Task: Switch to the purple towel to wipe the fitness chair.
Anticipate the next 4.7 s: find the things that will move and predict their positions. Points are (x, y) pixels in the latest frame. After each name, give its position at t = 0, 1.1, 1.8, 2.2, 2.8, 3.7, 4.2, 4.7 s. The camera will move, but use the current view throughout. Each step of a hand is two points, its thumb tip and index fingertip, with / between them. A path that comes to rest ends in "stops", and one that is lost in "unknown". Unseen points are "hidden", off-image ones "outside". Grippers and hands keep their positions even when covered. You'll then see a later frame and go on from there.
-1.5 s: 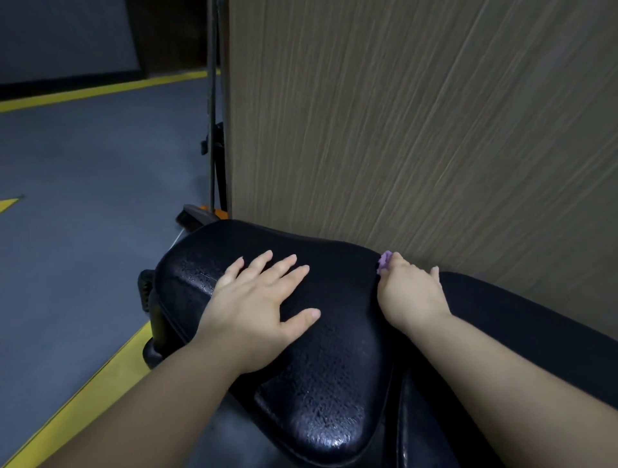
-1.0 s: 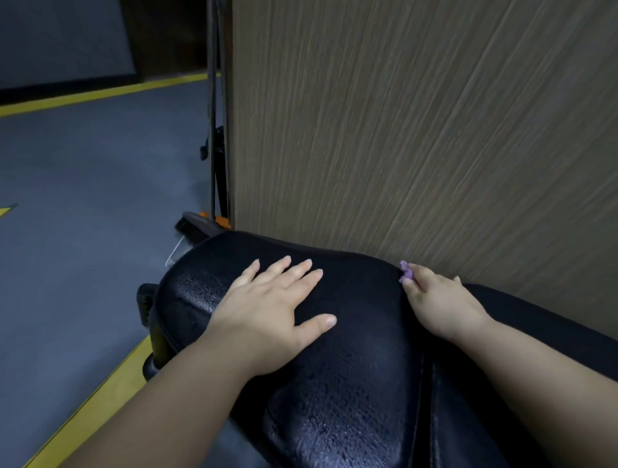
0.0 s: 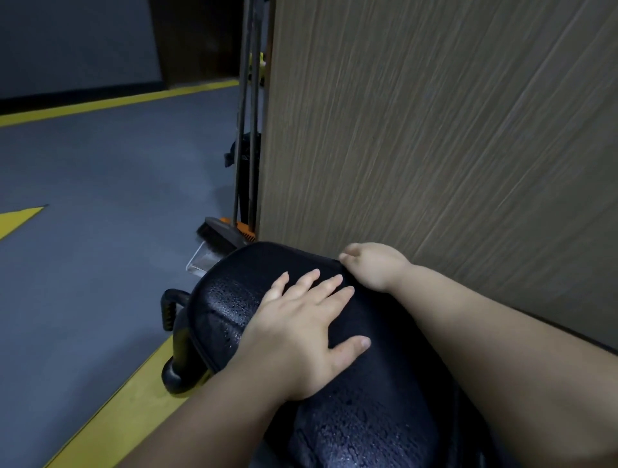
purple and grey towel: hidden (322, 254) (280, 241) (338, 258) (334, 255) (235, 262) (247, 257) (216, 293)
left hand: (371, 336)/(355, 271) (324, 327)/(317, 294) (278, 304)/(270, 275) (278, 303)/(270, 274) (275, 304)/(269, 275) (206, 245)/(187, 233) (239, 245)/(236, 232) (203, 285)/(204, 261)
right hand: (347, 249)/(346, 258) (328, 251)/(316, 252) (280, 237)/(277, 238) (336, 254)/(330, 256) (332, 241)/(333, 253) (210, 214)/(211, 202) (251, 279)/(260, 245) (252, 274)/(257, 241)

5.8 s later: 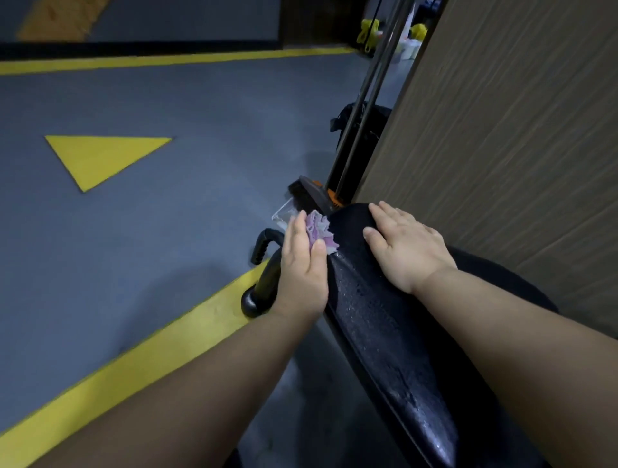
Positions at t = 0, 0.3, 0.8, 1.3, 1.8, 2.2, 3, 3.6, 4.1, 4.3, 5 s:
purple and grey towel: (320, 233) (343, 304) (325, 260) (378, 363) (354, 337) (411, 422) (403, 415) (435, 452) outside (524, 466) (541, 397)
left hand: (318, 236)/(301, 211) (355, 322)/(328, 273) (321, 243)/(298, 210) (382, 369)/(378, 311) (367, 359)/(389, 324) (424, 451)/outside (416, 440)/(451, 427) outside/(487, 450) outside/(552, 390) outside/(551, 373) (457, 328)/(460, 290)
right hand: (367, 224)/(371, 198) (366, 223)/(371, 198) (373, 252)/(383, 220) (423, 348)/(408, 294) (429, 339)/(409, 292) (436, 334)/(408, 292) (438, 331)/(409, 292) (446, 327)/(413, 294) (586, 338)/(552, 308) (607, 371)/(589, 339) (556, 435)/(530, 332)

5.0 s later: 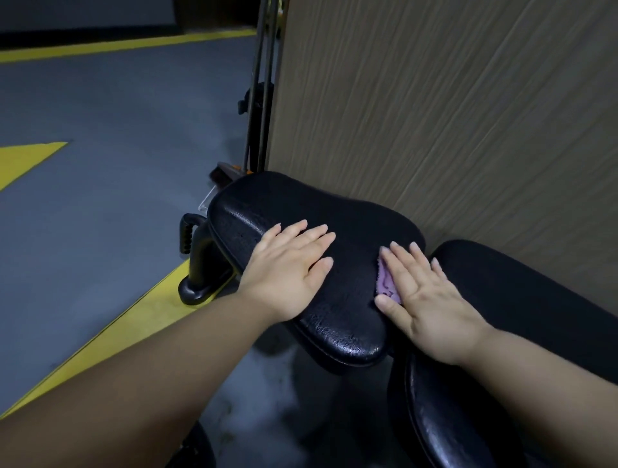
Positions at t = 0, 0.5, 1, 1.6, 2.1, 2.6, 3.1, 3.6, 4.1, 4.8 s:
purple and grey towel: (387, 281) (385, 269) (381, 278) (383, 287) (371, 329) (378, 278) (392, 282) (354, 251) (299, 225) (367, 230)
left hand: (330, 250)/(335, 223) (331, 251)/(332, 222) (354, 247)/(337, 215) (353, 246)/(337, 215) (351, 244)/(337, 213) (348, 244)/(337, 213) (363, 238)/(345, 213) (386, 272)/(383, 232) (339, 247)/(331, 216) (390, 257)/(397, 232)
right hand: (385, 297)/(385, 243) (383, 277)/(386, 239) (384, 286)/(385, 245) (391, 295)/(388, 252) (384, 366)/(370, 317) (381, 294)/(375, 253) (399, 289)/(414, 233) (418, 302)/(406, 261) (422, 312)/(385, 265) (434, 313)/(394, 256)

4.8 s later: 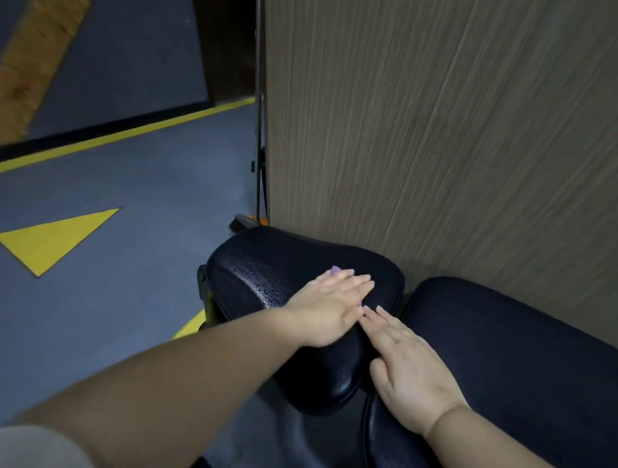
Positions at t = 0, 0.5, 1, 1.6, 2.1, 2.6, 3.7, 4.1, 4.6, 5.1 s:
purple and grey towel: (338, 275) (268, 232) (274, 256) (284, 293) (396, 375) outside outside outside outside (511, 462)
left hand: (358, 300)/(368, 275) (298, 246)/(297, 226) (340, 244)/(338, 229) (316, 312)/(316, 279) (424, 400)/(438, 363) (459, 431)/(458, 394) outside/(479, 412) outside/(480, 408) stops
right hand: (385, 354)/(356, 300) (381, 357)/(354, 302) (386, 356)/(357, 301) (389, 345)/(375, 299) (575, 455)/(548, 396) outside/(502, 411) outside outside outside (520, 452)/(517, 393)

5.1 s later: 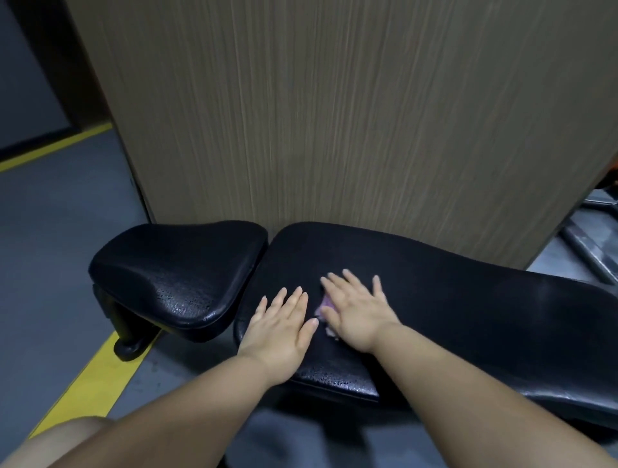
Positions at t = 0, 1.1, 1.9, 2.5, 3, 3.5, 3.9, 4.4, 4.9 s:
purple and grey towel: (326, 312) (440, 265) (368, 246) (314, 232) (415, 253) (392, 311) (547, 349) outside (572, 353)
left hand: (312, 317)/(305, 288) (314, 292)/(310, 262) (315, 291)/(311, 260) (315, 288)/(311, 259) (316, 288)/(312, 259) (318, 290)/(310, 262) (424, 332)/(407, 296) (501, 349)/(480, 310) (514, 338)/(496, 303)
right hand: (325, 302)/(327, 273) (438, 261)/(451, 250) (368, 242)/(376, 229) (313, 228)/(316, 213) (417, 251)/(423, 236) (397, 307)/(392, 277) (553, 345)/(554, 318) outside (587, 360)/(575, 315)

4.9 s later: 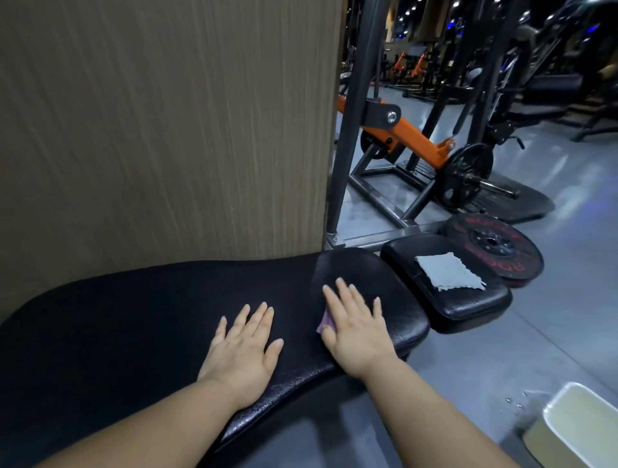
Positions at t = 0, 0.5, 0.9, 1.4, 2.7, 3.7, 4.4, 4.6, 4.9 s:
purple and grey towel: (325, 322) (373, 310) (370, 292) (368, 258) (414, 241) (440, 262) (465, 244) (470, 246) (474, 260)
left hand: (279, 333)/(269, 301) (283, 336)/(273, 304) (308, 294)/(297, 270) (315, 284)/(305, 261) (407, 270)/(397, 252) (420, 262)/(419, 247) (455, 239)/(452, 242) (447, 238)/(455, 235) (460, 227)/(471, 230)
right hand: (329, 327)/(327, 285) (374, 318)/(375, 295) (373, 297)/(371, 271) (371, 261)/(371, 244) (413, 243)/(414, 229) (440, 275)/(452, 270) (496, 208)/(478, 220) (504, 223)/(493, 226) (463, 249)/(471, 247)

